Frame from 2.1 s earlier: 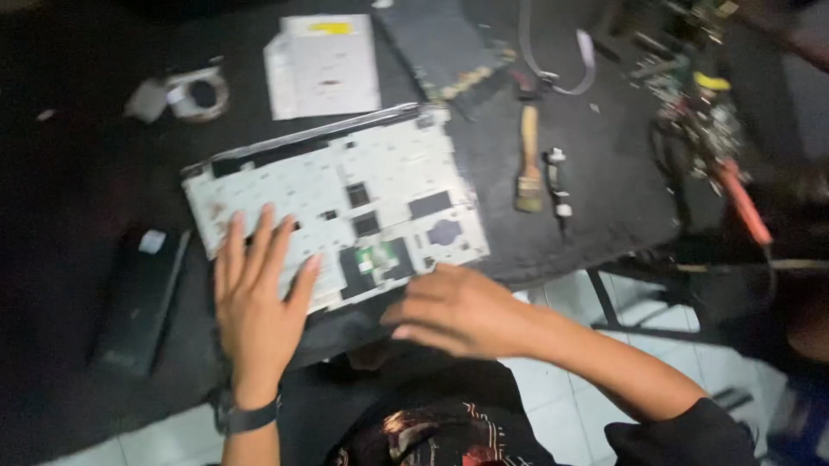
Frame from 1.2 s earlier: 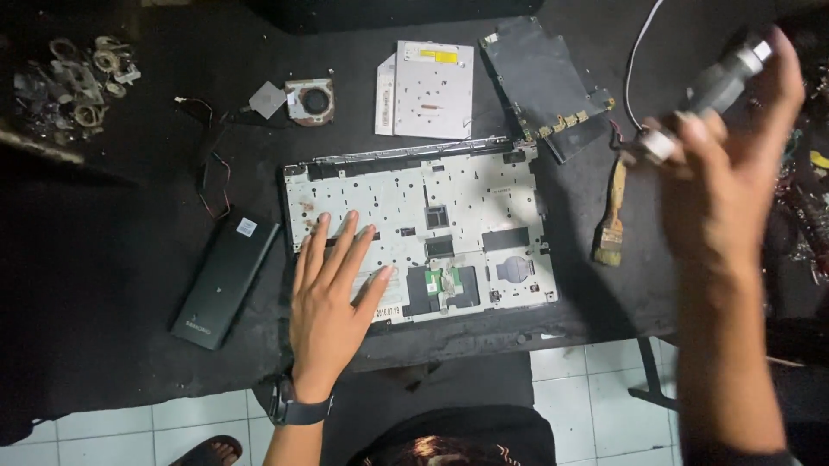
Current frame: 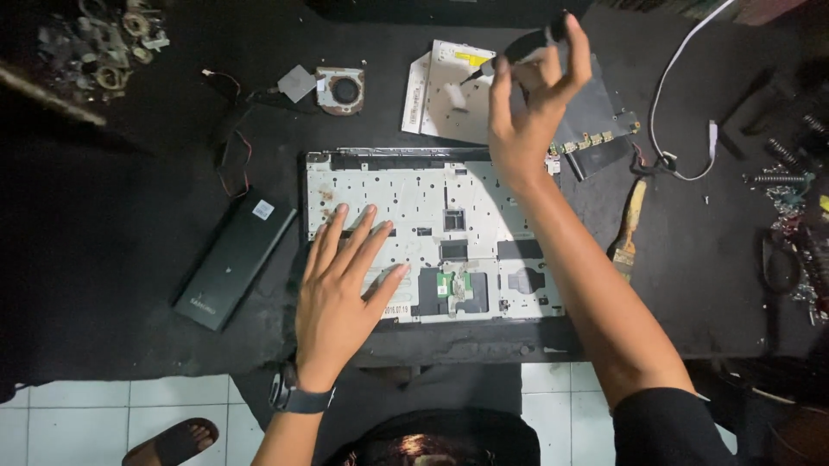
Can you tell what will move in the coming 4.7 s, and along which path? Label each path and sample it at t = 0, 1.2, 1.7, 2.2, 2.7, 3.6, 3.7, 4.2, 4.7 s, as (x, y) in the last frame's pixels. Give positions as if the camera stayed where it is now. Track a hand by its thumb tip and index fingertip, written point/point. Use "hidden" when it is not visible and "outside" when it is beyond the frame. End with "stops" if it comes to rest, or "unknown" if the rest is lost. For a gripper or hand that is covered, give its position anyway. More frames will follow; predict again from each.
black and white screwdriver: (521, 48) outside outside (699, 160) (628, 135) (598, 136) (599, 136) (600, 136) (611, 134)
left hand: (405, 271)/(391, 223) (528, 426)/(531, 419) (547, 412)/(550, 403) (503, 303)/(498, 257) (498, 298)/(504, 252) (497, 298)/(497, 257) stops
right hand: (504, 59)/(570, 28) (660, 459)/outside (603, 450)/(574, 412) (634, 170)/(775, 137) (586, 148)/(669, 118) (571, 158)/(642, 116) (578, 156)/(638, 117) (572, 156)/(642, 115) (572, 152)/(654, 109)

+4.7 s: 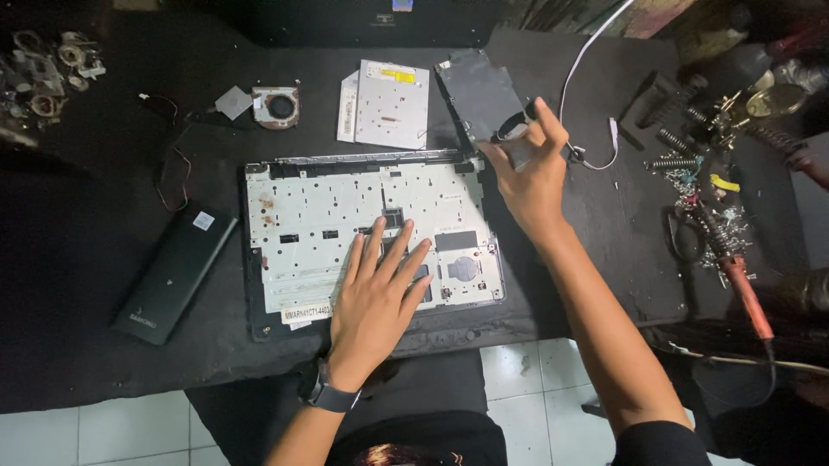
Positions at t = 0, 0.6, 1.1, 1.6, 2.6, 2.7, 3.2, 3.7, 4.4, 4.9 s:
black and white screwdriver: (513, 127) (497, 120) (504, 122) (505, 127) (502, 122) (504, 124) (501, 125) (500, 124) (475, 71) (449, 61)
right hand: (487, 147)/(541, 102) (485, 142)/(515, 96) (483, 137)/(526, 98) (477, 144)/(527, 107) (490, 137)/(525, 101) (491, 138)/(528, 105) (489, 141)/(522, 104) (486, 143)/(520, 104) (442, 81)/(508, 50) (426, 72)/(476, 36)

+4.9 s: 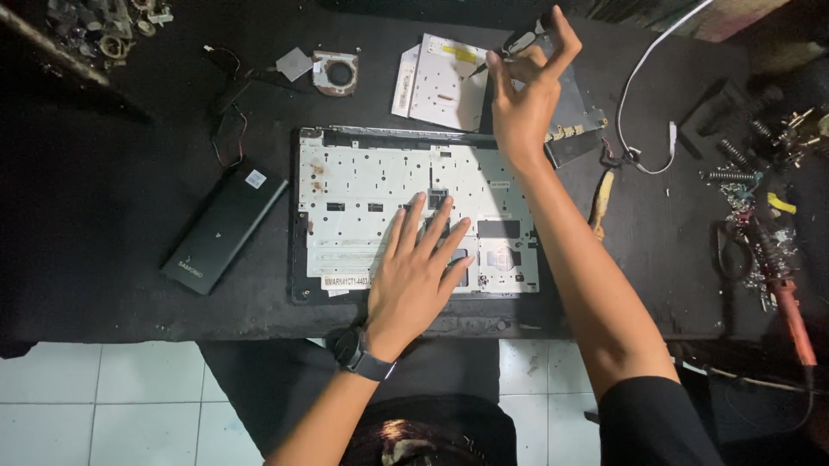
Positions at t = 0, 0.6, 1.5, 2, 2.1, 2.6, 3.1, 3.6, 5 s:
black and white screwdriver: (522, 41) (526, 41) (558, 234) (582, 271) (588, 277) (529, 197) (328, 80) (313, 82) (307, 101)
left hand: (471, 261)/(470, 217) (471, 261)/(469, 219) (459, 300)/(456, 285) (459, 307)/(458, 302) (457, 305)/(459, 304) (415, 273)/(378, 209) (383, 221)/(353, 192) stops
right hand: (494, 52)/(557, 17) (495, 45)/(567, 13) (519, 252)/(629, 204) (528, 290)/(671, 243) (536, 296)/(671, 253) (479, 197)/(604, 189) (317, 102)/(347, 49) (310, 116)/(328, 65) (311, 123)/(306, 76)

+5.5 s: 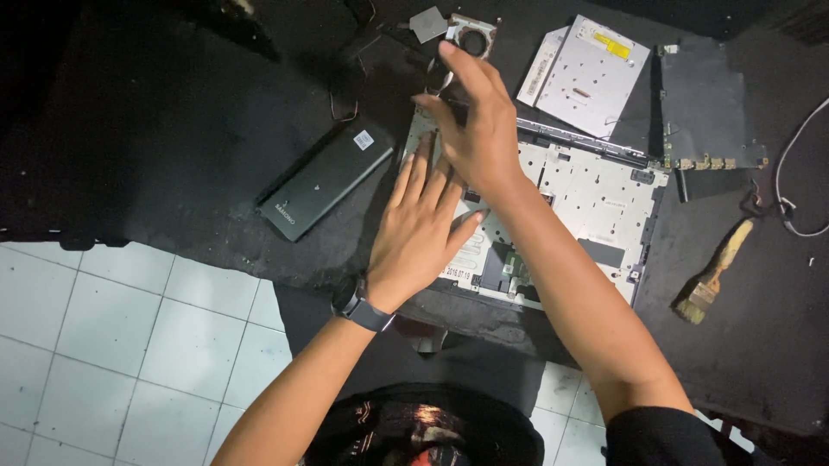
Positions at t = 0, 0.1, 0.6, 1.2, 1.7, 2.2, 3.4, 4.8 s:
left hand: (483, 215)/(466, 158) (483, 215)/(464, 162) (483, 215)/(464, 169) (481, 216)/(457, 182) (481, 215)/(459, 181) (483, 215)/(462, 174) (483, 216)/(467, 155) (486, 216)/(460, 184)
right hand: (422, 98)/(448, 47) (428, 94)/(454, 37) (427, 92)/(458, 38) (416, 95)/(429, 46) (410, 97)/(435, 47) (418, 94)/(440, 46) stops

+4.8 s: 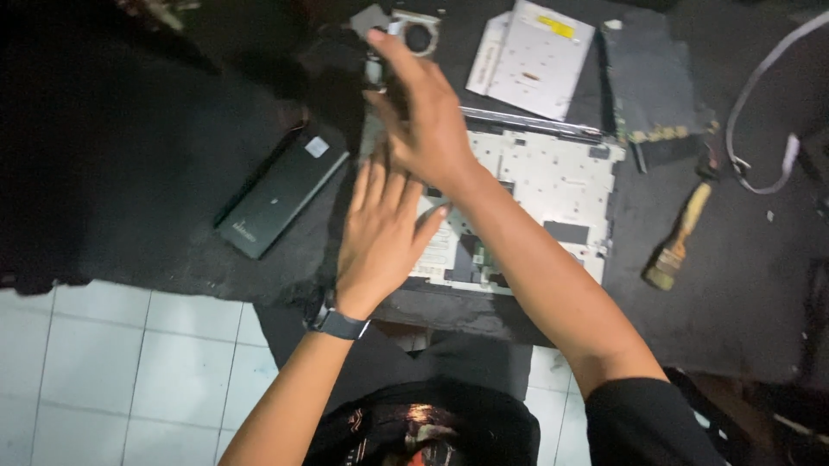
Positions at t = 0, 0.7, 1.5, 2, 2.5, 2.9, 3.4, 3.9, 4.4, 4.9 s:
black and white screwdriver: (376, 67) (681, 212) (639, 211) stops
wooden-handled paintbrush: (679, 237) (712, 216) (753, 190) (672, 159) (486, 70) (460, 69) (697, 121) (662, 268) (528, 330) (517, 293)
left hand: (447, 210)/(418, 180) (456, 216)/(436, 152) stops
right hand: (373, 95)/(374, 37) (663, 233)/(698, 184) (711, 189)/(721, 180) (636, 165)/(626, 173) (465, 95)/(467, 95) (436, 88)/(439, 94) (674, 134)/(677, 135) (645, 265)/(644, 274) (517, 342)/(528, 366) (512, 290)/(502, 311)

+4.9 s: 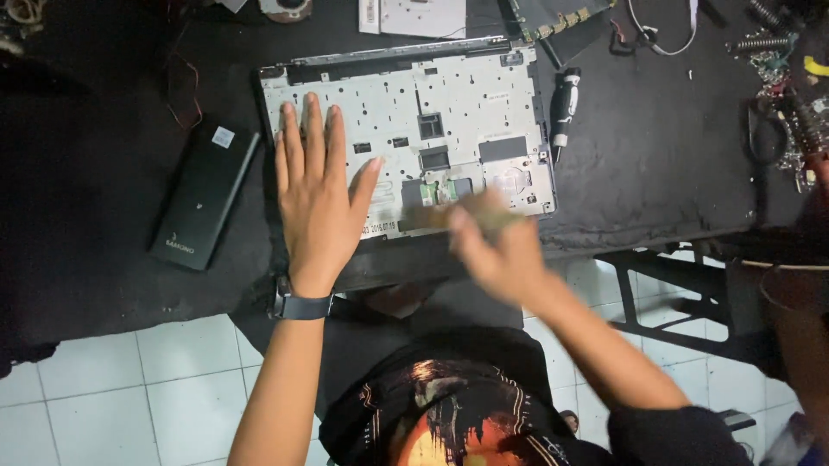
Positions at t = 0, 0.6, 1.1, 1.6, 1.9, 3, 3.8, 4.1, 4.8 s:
wooden-handled paintbrush: (460, 217) (451, 78) (389, 103) (288, 128) (285, 224) (319, 275) (285, 27) (336, 274) (360, 49)
left hand: (381, 161)/(337, 104) (377, 160)/(336, 106) (333, 154)/(304, 101) (446, 206)/(430, 179) (443, 193)/(423, 148) (435, 198)/(421, 182) (358, 305)/(363, 306) (299, 261)/(267, 128) (312, 263)/(290, 125)
right hand: (456, 217)/(457, 242) (447, 107)/(459, 106) (368, 112)/(377, 120) (271, 151)/(279, 134) (277, 263)/(298, 256) (301, 288)/(274, 265) (279, 52)/(296, 44) (339, 246)/(331, 268) (339, 54)/(350, 64)

